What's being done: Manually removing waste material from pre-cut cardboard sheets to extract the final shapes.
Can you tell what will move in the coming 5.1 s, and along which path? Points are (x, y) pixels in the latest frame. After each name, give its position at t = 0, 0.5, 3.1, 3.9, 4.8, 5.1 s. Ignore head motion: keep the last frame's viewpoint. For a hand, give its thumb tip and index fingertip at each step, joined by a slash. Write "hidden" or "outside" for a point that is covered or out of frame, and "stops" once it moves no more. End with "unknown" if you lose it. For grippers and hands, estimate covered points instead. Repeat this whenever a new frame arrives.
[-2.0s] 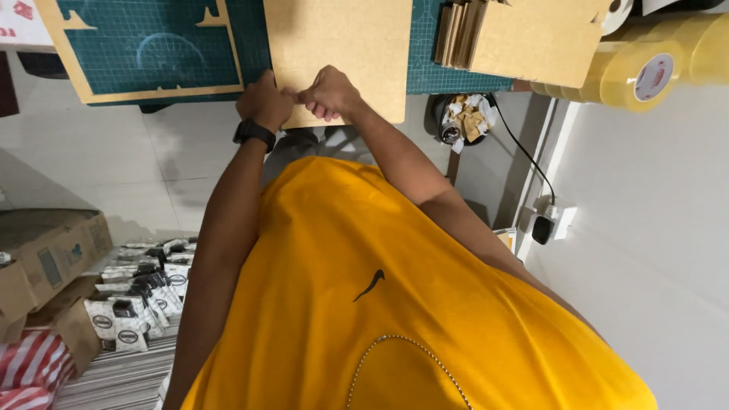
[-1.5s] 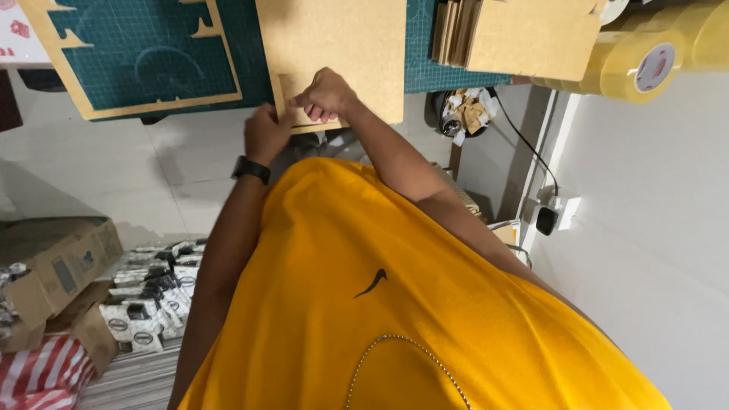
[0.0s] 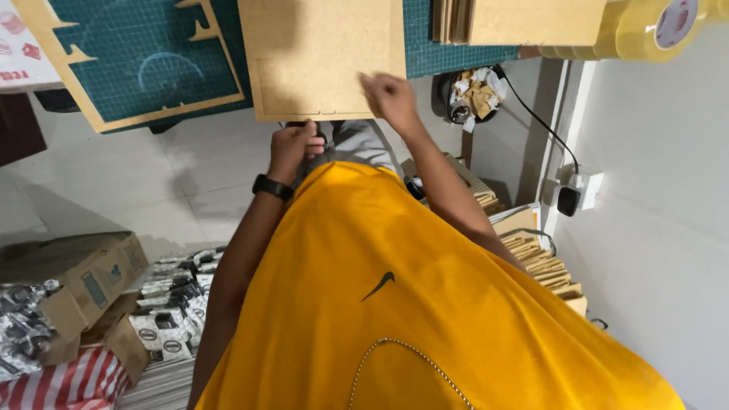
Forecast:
pre-cut cardboard blanks: (317, 55) (316, 52) (316, 74) (327, 67) stops
left hand: (314, 119)/(320, 133) (366, 107)/(375, 37) unknown
right hand: (364, 80)/(373, 103) (379, 99)/(369, 120) (276, 40)/(290, 44) (286, 61)/(296, 68) (304, 60)/(316, 76) (279, 35)/(305, 62)

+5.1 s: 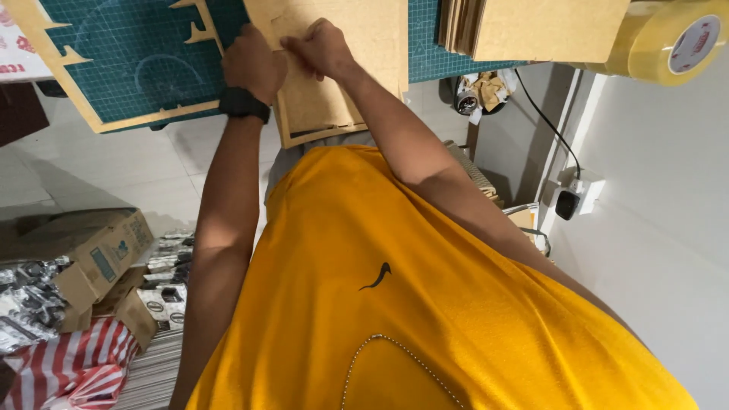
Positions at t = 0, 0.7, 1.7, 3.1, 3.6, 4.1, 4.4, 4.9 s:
left hand: (278, 52)/(257, 43) (269, 53)/(248, 46) (376, 12)/outside (387, 43)/outside (382, 49)/(339, 13) (383, 42)/outside (381, 40)/outside (382, 78)/outside
right hand: (279, 39)/(305, 67) (383, 23)/(395, 4) (391, 6)/(412, 7) (388, 47)/(395, 49) (377, 49)/(397, 55) (379, 57)/(400, 75) (376, 61)/(396, 78) (380, 51)/(389, 66)

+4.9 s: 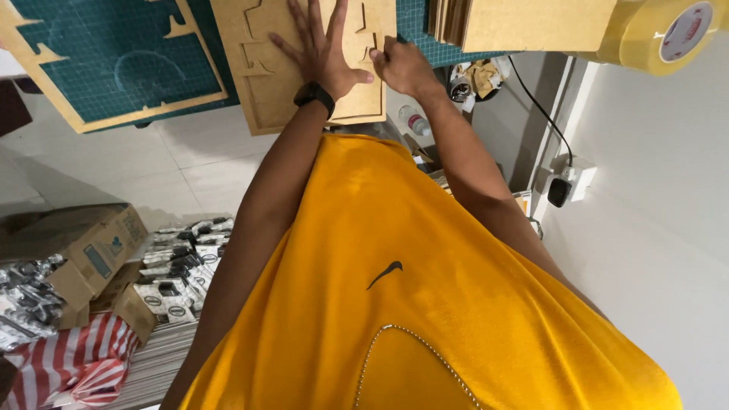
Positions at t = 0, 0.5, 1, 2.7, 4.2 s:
pre-cut cardboard blanks: (311, 59) (311, 61) (309, 61) (311, 83) (307, 62)
right hand: (373, 49)/(382, 63) (364, 97)/(384, 110) (375, 95)/(382, 114) (383, 83)/(399, 101) (367, 22)/(361, 35)

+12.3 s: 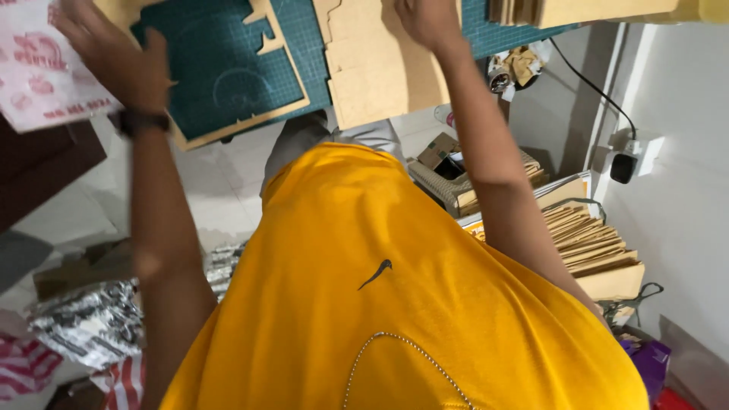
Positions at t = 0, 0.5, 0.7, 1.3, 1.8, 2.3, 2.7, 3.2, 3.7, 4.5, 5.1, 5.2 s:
pre-cut cardboard blanks: hidden (398, 53) (400, 60) (422, 70) outside outside stops
stack of rectangular cardboard sheets: hidden outside outside outside outside outside outside outside outside outside (413, 25) (414, 27)
left hand: (151, 32)/outside (362, 117)/(338, 93) (362, 113)/(342, 95) (377, 93)/(373, 68) outside/(565, 6) (512, 65)/(488, 78) (455, 150)/(443, 150) (444, 169)/(441, 163) (426, 193)/(423, 200) (374, 105)/(361, 96) (367, 103)/(356, 89) (365, 98)/(357, 90)

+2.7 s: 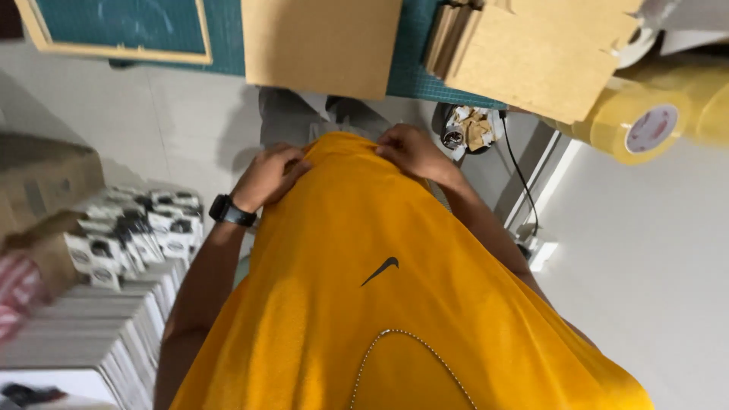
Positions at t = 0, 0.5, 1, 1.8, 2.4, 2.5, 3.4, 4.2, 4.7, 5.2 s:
stack of rectangular cardboard sheets: (319, 43) (319, 43) (319, 43) (319, 43) (314, 20) stops
left hand: (308, 161)/(303, 157) (291, 175)/(293, 169) (267, 193)/(262, 199) (246, 81)/(235, 66) (249, 79)/(243, 61) (246, 72)/(243, 61) (244, 51)/(253, 57) (250, 51)/(247, 45) (250, 50)/(248, 48) (250, 30)/(243, 31)
right hand: (374, 150)/(374, 148) (386, 161)/(380, 154) (369, 154)/(373, 158) (385, 91)/(397, 74) (371, 79)/(388, 54) (369, 78)/(387, 54) (383, 69)/(391, 49) (379, 72)/(388, 47) (378, 72)/(387, 48) (384, 72)/(382, 47)

